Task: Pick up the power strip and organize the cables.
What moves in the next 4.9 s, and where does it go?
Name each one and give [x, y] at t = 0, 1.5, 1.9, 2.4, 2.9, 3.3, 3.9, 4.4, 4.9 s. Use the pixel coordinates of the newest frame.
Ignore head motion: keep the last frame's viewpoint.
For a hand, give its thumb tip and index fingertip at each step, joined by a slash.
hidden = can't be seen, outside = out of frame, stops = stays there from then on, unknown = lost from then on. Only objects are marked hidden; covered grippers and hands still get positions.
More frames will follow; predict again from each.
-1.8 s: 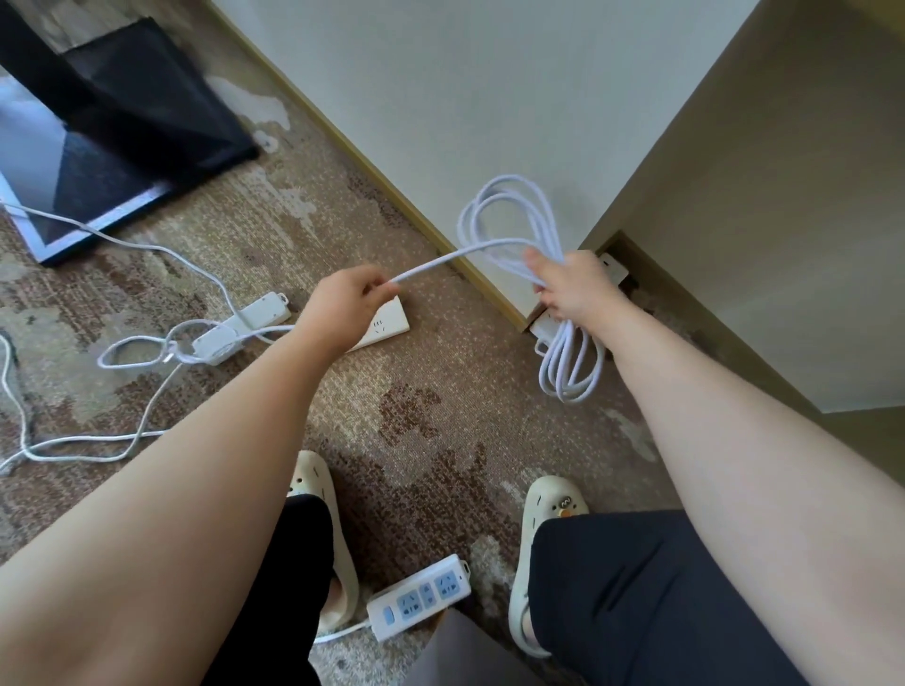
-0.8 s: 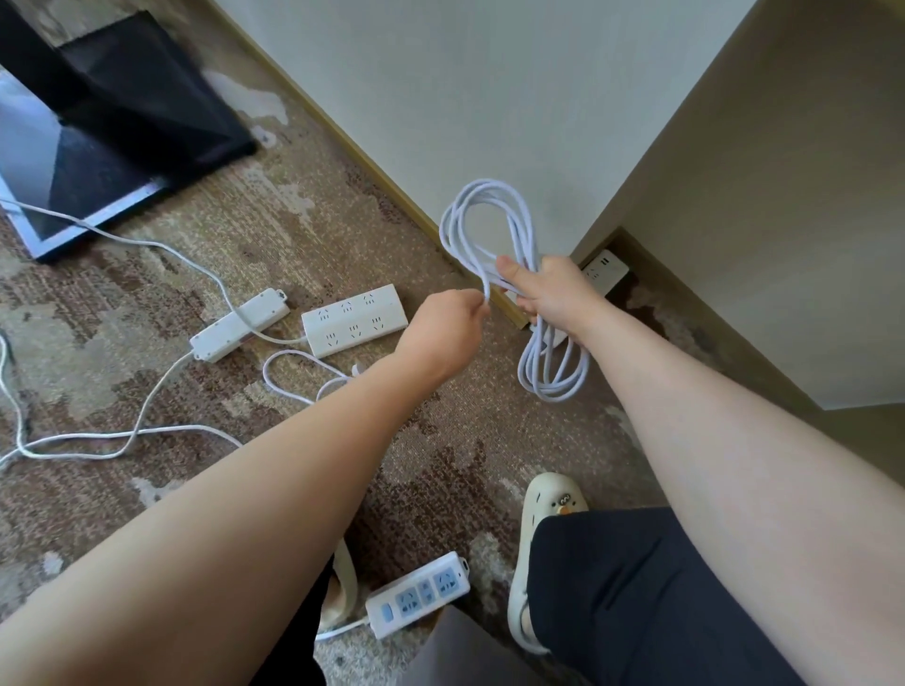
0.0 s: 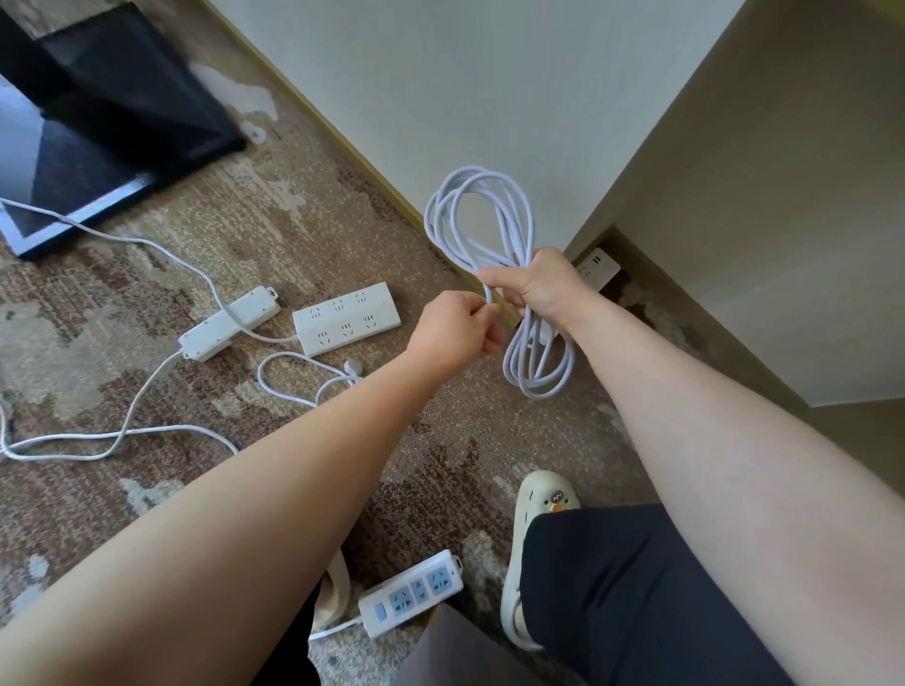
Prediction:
coiled white power cable: [515, 280] [544, 256] [539, 266] [554, 245] [555, 240] [516, 276] [503, 293] [487, 303] [489, 306]
left hand: [488, 306]/[497, 330] [333, 311]/[318, 336] [391, 328]/[386, 352] [445, 388]/[436, 401] [481, 413]/[478, 417] [524, 361]/[487, 366] [497, 318]/[465, 329] [481, 306]/[475, 319] [474, 295]/[471, 295]
right hand: [477, 276]/[505, 284] [518, 242]/[534, 255] [505, 258]/[519, 262] [525, 237]/[537, 246] [525, 230]/[536, 241] [487, 263]/[496, 270] [482, 292]/[482, 308] [488, 295]/[481, 314] [481, 333]/[467, 321]

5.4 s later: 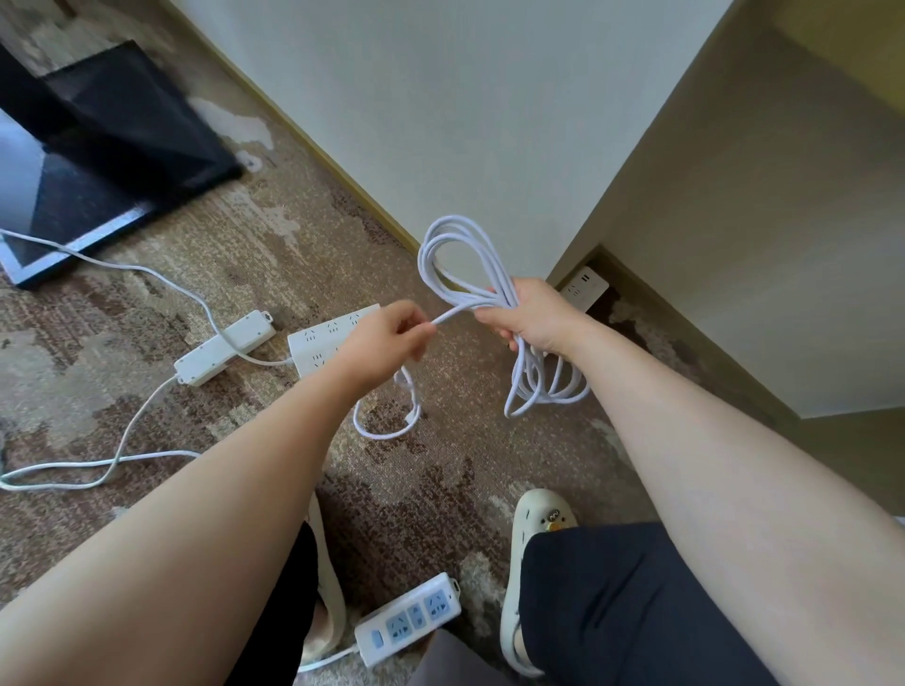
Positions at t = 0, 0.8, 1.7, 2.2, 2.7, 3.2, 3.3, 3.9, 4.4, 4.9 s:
coiled white power cable: [506, 308] [534, 296] [489, 312] [503, 300] [495, 289] [498, 286] [498, 284] [545, 258] stops
left hand: [434, 326]/[427, 339] [356, 329]/[351, 354] [394, 293]/[409, 312] [416, 306]/[428, 322] [473, 337]/[478, 351] [493, 359]/[484, 379] [490, 355]/[477, 379] [429, 356]/[430, 362] [411, 377]/[430, 354] [407, 385]/[419, 363]
right hand: [477, 314]/[485, 316] [515, 257]/[519, 286] [464, 290]/[485, 322] [471, 266]/[489, 301] [463, 284]/[487, 295] [480, 288]/[481, 304] [481, 282]/[481, 292] [520, 236]/[530, 262] [527, 241]/[536, 265] [521, 238]/[529, 262]

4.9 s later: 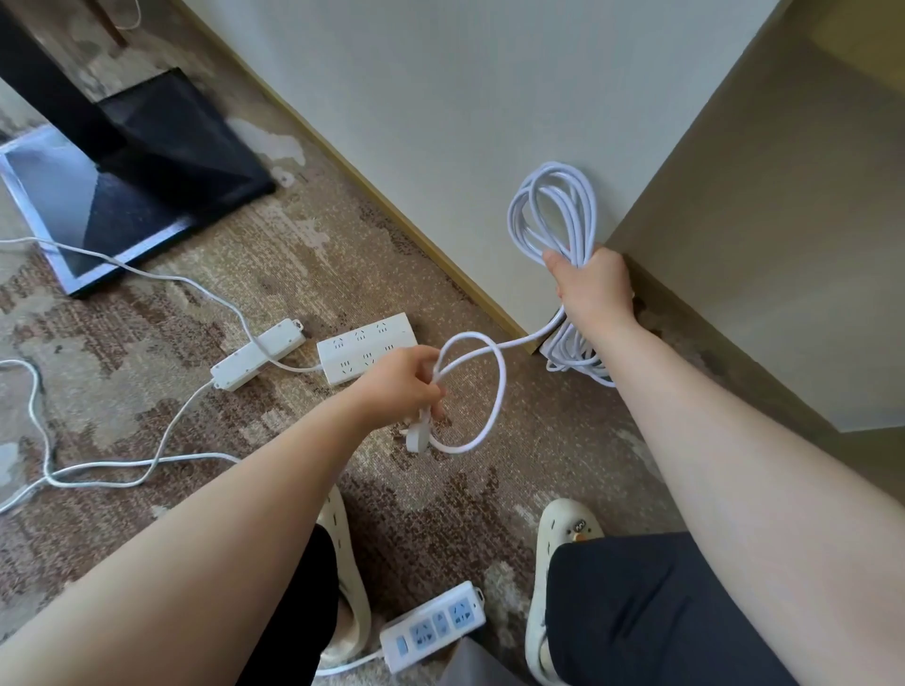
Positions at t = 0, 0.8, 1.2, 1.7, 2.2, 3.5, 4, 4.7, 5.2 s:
coiled white power cable: [571, 272] [566, 286] [536, 284] [566, 255] [577, 246] [512, 338] [517, 341] [500, 372] [503, 322]
left hand: [437, 392]/[448, 371] [365, 323]/[368, 330] [469, 363]/[451, 318] [487, 385]/[485, 408] [498, 419]/[484, 433] [523, 351]/[490, 362] [509, 324]/[471, 324] [491, 331]/[501, 320] [453, 307]/[467, 305]
right hand: [550, 248]/[557, 272] [549, 271]/[565, 293] [510, 270]/[516, 279] [547, 229]/[554, 246] [554, 220]/[562, 253] [490, 315]/[496, 340] [493, 288]/[493, 346] [506, 382]/[513, 378] [504, 341]/[499, 337]

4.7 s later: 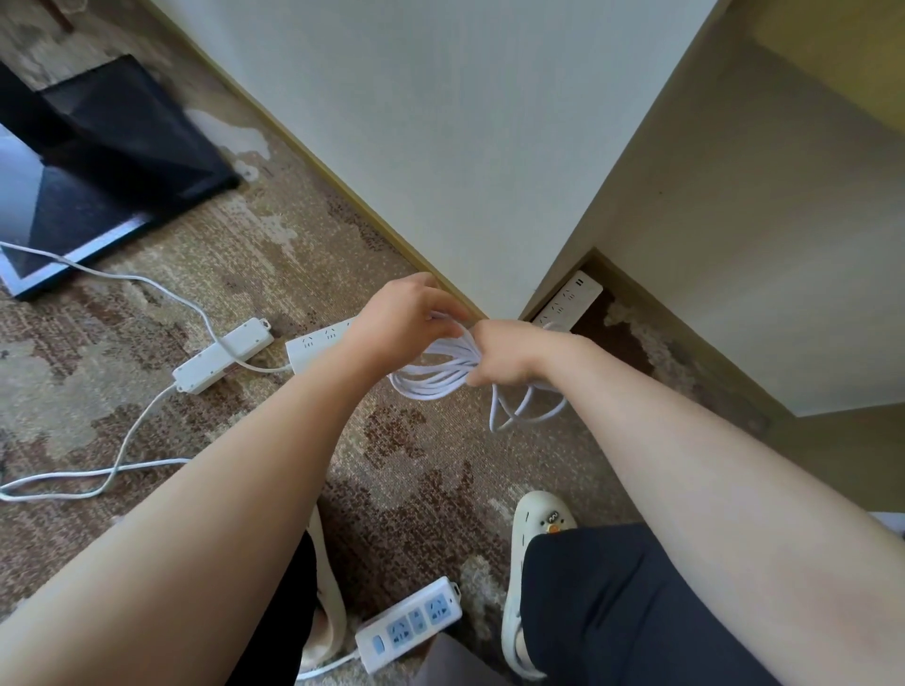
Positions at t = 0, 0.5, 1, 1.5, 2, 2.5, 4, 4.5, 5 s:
coiled white power cable: [467, 368] [467, 318] [501, 288] [463, 362] [449, 312] [496, 292] [494, 301] [486, 303] [494, 312]
left hand: [456, 327]/[466, 316] [418, 304]/[431, 301] [464, 344]/[464, 358] [467, 317]/[448, 313] [402, 318]/[420, 323] [459, 338]/[451, 355] [438, 303]/[435, 256] [432, 305]/[434, 246] [446, 309]/[447, 257]
right hand: [474, 378]/[481, 374] [469, 337]/[463, 334] [498, 296]/[499, 271] [467, 368]/[470, 371] [452, 328]/[435, 298] [492, 295]/[488, 269] [493, 315]/[475, 293] [469, 312]/[469, 299] [450, 318]/[488, 311]

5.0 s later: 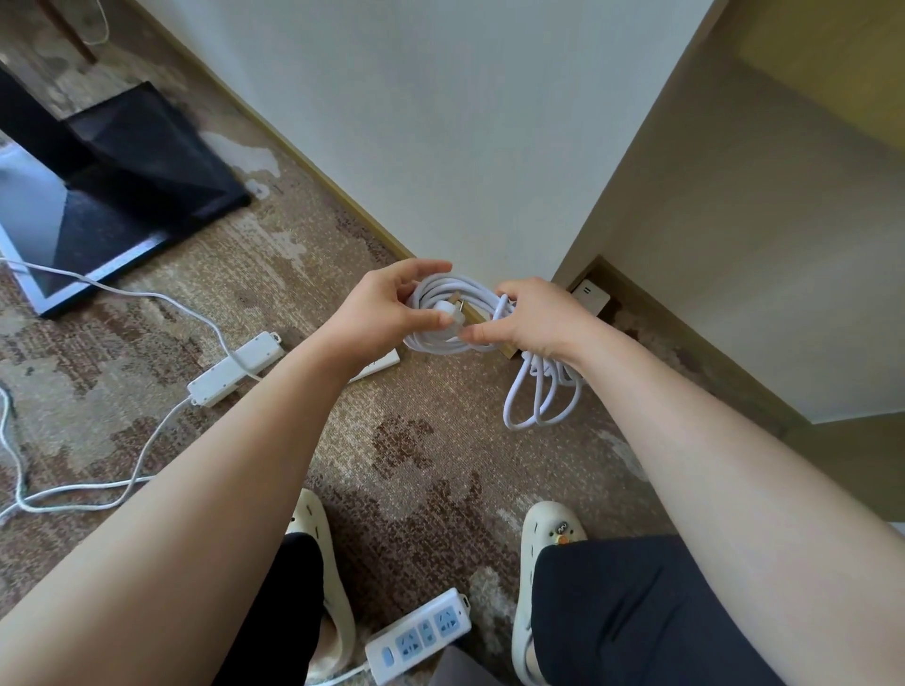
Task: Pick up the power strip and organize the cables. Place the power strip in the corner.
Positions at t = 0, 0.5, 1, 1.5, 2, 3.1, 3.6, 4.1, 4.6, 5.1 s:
coiled white power cable: [495, 325] [495, 326] [489, 327] [490, 333] [521, 331] [616, 419] [612, 369] [602, 361] [593, 366] [593, 366]
long white power strip with USB ports: [587, 298] [587, 298] [587, 298] [587, 298] [587, 298] [572, 330] [573, 315] [571, 318] [566, 325] [566, 325]
wide white six-socket power strip: [379, 364] [379, 364] [379, 364] [379, 364] [379, 364] [379, 364] [379, 364] [379, 364] [379, 364] [358, 361]
left hand: [447, 323]/[448, 272] [433, 327]/[452, 289] [434, 310]/[441, 300] [439, 287]/[462, 325] [437, 291]/[449, 284] [544, 400]/[562, 380] [535, 374]/[558, 343] [534, 368]/[553, 340] [341, 410]/[349, 388] [286, 387]/[287, 386]
right hand: [451, 332]/[489, 323] [468, 306]/[496, 320] [459, 312]/[492, 319] [457, 333]/[500, 332] [502, 344]/[510, 331] [618, 404]/[626, 396] [617, 362]/[649, 358] [593, 385]/[616, 355] [402, 390]/[391, 389] [330, 400]/[314, 345]

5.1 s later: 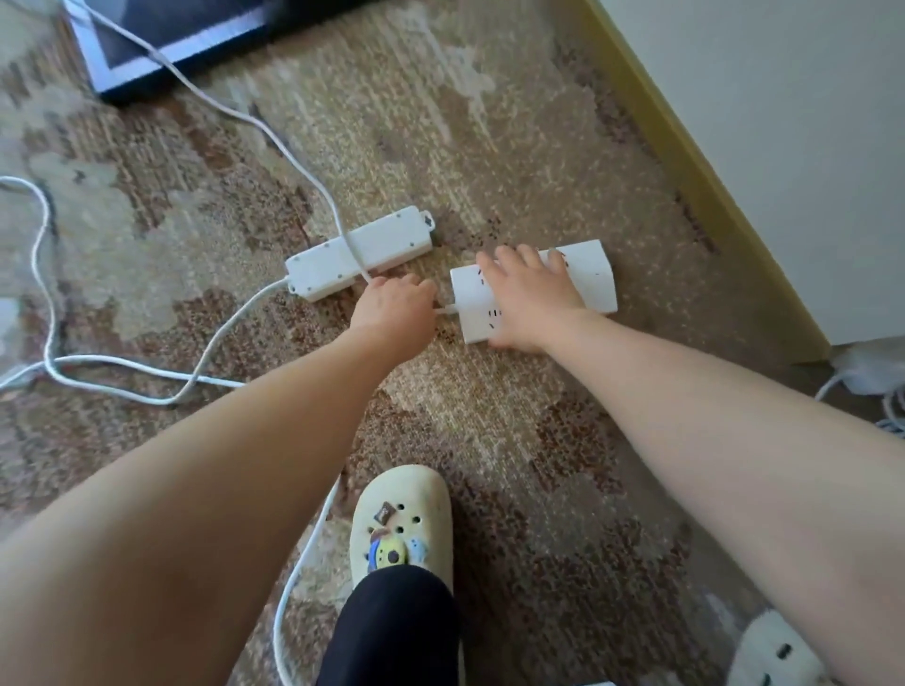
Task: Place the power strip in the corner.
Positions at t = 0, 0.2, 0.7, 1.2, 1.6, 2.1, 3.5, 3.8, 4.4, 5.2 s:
wide white six-socket power strip: [534, 291] [569, 321] hidden hidden hidden hidden outside outside outside outside
left hand: [427, 304]/[426, 301] [431, 320]/[413, 331] unknown
right hand: [486, 342]/[482, 249] [520, 376]/[520, 277] unknown

